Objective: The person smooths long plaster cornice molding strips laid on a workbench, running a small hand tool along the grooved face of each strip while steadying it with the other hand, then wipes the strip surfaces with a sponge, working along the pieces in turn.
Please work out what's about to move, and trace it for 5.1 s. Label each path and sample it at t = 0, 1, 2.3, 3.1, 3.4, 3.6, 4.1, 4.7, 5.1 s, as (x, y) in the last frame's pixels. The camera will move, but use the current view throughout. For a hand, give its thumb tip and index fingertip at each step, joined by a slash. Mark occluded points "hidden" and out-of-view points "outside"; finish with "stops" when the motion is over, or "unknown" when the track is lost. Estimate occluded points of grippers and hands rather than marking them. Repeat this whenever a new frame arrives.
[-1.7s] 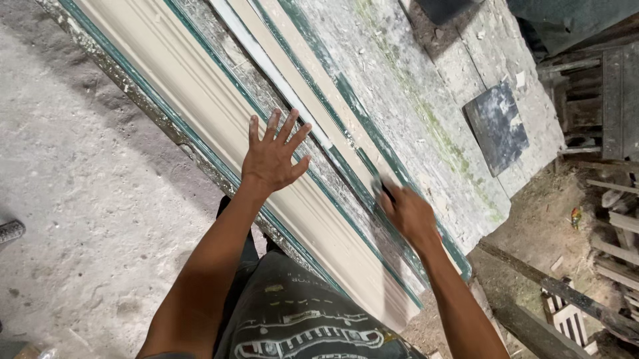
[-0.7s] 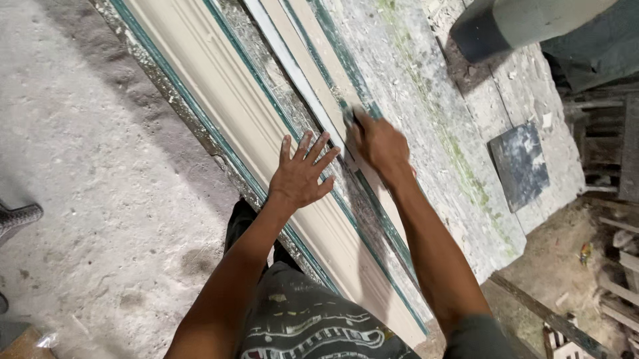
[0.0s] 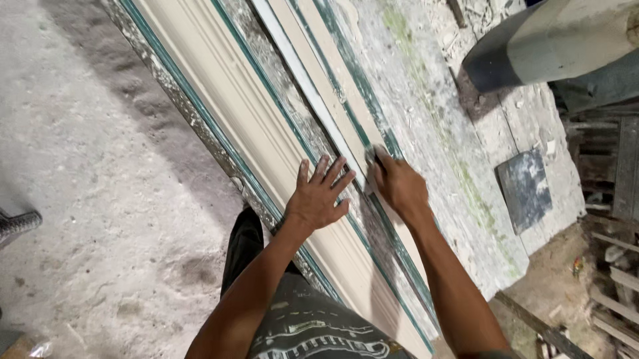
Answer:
small hand scraper with red and yellow handle: (376, 159) (338, 94) (410, 216) (382, 164) (326, 66) (328, 69) (456, 320) (452, 351) (395, 260)
left hand: (347, 200)/(351, 170) (349, 203)/(351, 177) (349, 201)/(351, 168) (350, 197)/(348, 163) (350, 195)/(345, 165) (350, 195)/(345, 164) (341, 195)/(337, 164) (332, 201)/(326, 173) (333, 191)/(325, 161)
right hand: (373, 167)/(377, 148) (334, 100)/(340, 92) (404, 224)/(407, 206) (375, 172)/(378, 151) (319, 67)/(324, 61) (322, 67)/(325, 64) (451, 317)/(451, 308) (458, 331)/(449, 339) (391, 272)/(397, 254)

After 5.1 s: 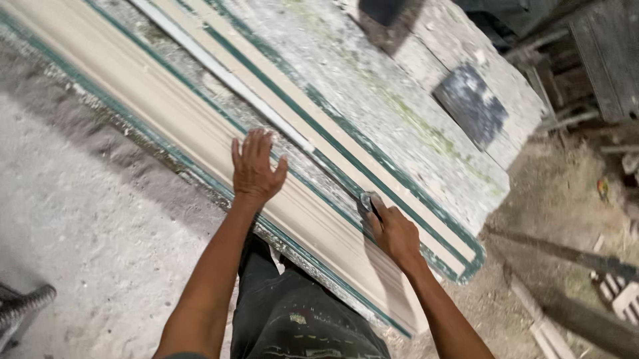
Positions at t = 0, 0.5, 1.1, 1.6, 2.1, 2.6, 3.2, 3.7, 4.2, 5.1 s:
small hand scraper with red and yellow handle: (371, 205) (327, 156) (319, 134) (252, 73) (237, 60) (269, 88) (238, 58) (252, 82) (192, 24) (170, 3)
left hand: (284, 153)/(267, 127) (285, 146)/(270, 122) (264, 127)/(246, 102) (200, 85)/(161, 69) (209, 92)/(174, 76) (219, 92)/(185, 77) (223, 91)/(195, 77) (228, 96)/(198, 80) (116, 11)/(78, 2) outside
right hand: (371, 217)/(374, 200) (329, 167)/(327, 149) (315, 144)/(314, 126) (255, 85)/(257, 74) (241, 65)/(242, 50) (260, 93)/(266, 82) (231, 62)/(239, 54) (244, 87)/(249, 69) (179, 27)/(190, 13) (156, 4)/outside

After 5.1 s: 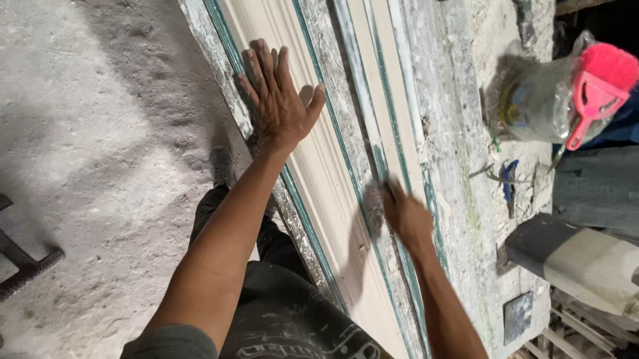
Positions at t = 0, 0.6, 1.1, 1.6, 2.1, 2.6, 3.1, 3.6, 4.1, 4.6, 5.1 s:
small hand scraper with red and yellow handle: (388, 188) (369, 129) (387, 176) (357, 70) (343, 15) (345, 21) (405, 216) (426, 241) (404, 142) (405, 129) (407, 142)
left hand: (323, 81)/(277, 41) (317, 90)/(279, 53) (320, 93)/(283, 58) (321, 91)/(287, 59) (327, 90)/(287, 55) (326, 89)/(288, 52) (318, 93)/(280, 58) (344, 165)/(353, 124) (341, 167)/(354, 132) (346, 167)/(359, 132) (348, 167)/(362, 133)
right hand: (381, 189)/(388, 174) (365, 131)/(368, 125) (378, 177)/(385, 158) (351, 69)/(355, 59) (337, 16)/(337, 1) (341, 25)/(346, 14) (400, 222)/(406, 209) (424, 250)/(431, 239) (403, 155)/(402, 151) (402, 132)/(401, 129) (403, 149)/(406, 134)

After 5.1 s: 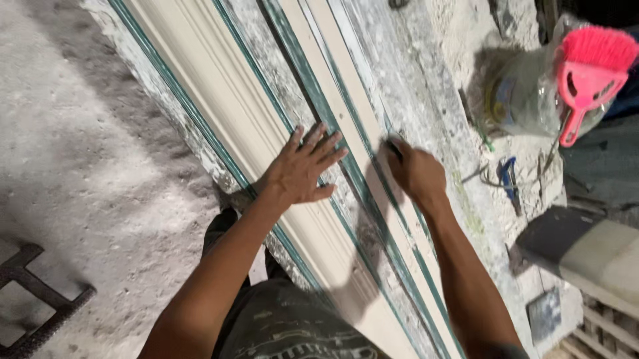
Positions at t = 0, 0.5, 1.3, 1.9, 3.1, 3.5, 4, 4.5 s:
small hand scraper with red and yellow handle: (393, 148) (400, 149) (354, 24) (470, 190) (384, 113) (391, 137) (377, 87) (371, 68)
left hand: (332, 184)/(343, 146) (334, 184)/(345, 145) (333, 187)/(343, 146) (332, 186)/(343, 147) (332, 188)/(342, 151) (334, 188)/(345, 150) (343, 187)/(350, 148) (344, 192)/(352, 151)
right hand: (390, 156)/(392, 139) (393, 154)/(397, 136) (348, 22)/(346, 18) (460, 177)/(454, 184) (383, 120)/(385, 97) (389, 142)/(391, 132) (371, 90)/(376, 72) (363, 64)/(363, 53)

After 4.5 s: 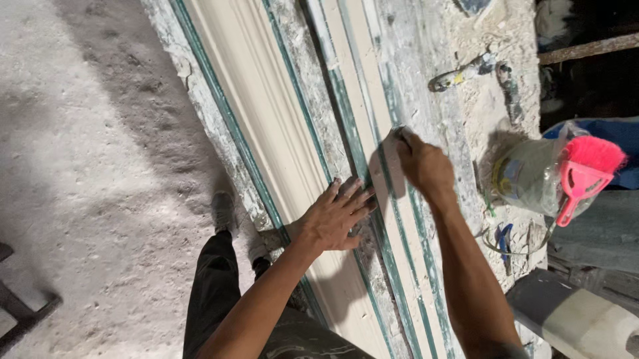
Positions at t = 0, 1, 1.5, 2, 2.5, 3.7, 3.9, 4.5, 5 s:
small hand scraper with red and yellow handle: (402, 138) (430, 300) (424, 274) (416, 239) (419, 291) (410, 307) (398, 264) (395, 263) (387, 240)
left hand: (360, 241)/(371, 203) (348, 237)/(359, 201) (345, 231)/(356, 197) (347, 230)/(357, 197) (346, 230)/(356, 197) (342, 228)/(352, 197) (343, 229)/(354, 196) (343, 228)/(353, 199) (340, 230)/(342, 206)
right hand: (397, 134)/(396, 122) (426, 305)/(432, 290) (418, 281)/(421, 264) (413, 241)/(414, 227) (417, 301)/(418, 284) (403, 309)/(409, 290) (391, 271)/(398, 252) (393, 272)/(400, 254) (382, 243)/(387, 224)

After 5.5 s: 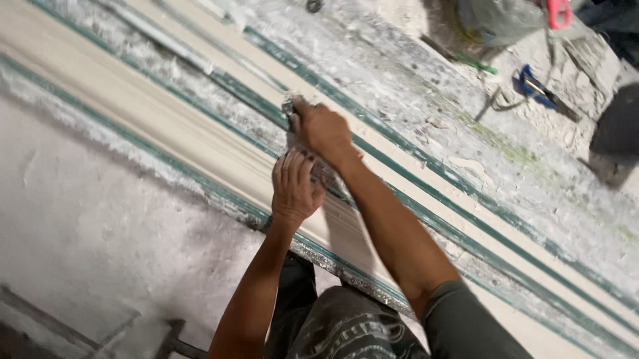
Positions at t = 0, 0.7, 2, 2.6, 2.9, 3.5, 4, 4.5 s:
small hand scraper with red and yellow handle: (293, 109) (465, 240) (359, 149) (304, 87) (329, 104) (358, 117) (239, 63) (228, 59)
left hand: (320, 176)/(310, 153) (312, 187)/(301, 168) (326, 173)/(310, 138) (337, 165)/(322, 132) (317, 152)/(307, 118) (272, 127)/(259, 91) (240, 119)/(226, 80) (173, 70)/(156, 31)
right hand: (291, 115)/(293, 102) (437, 244)/(454, 232) (359, 157)/(357, 143) (302, 100)/(309, 84) (318, 108)/(318, 88) (359, 130)/(354, 108) (233, 74)/(234, 56) (230, 73)/(232, 58)

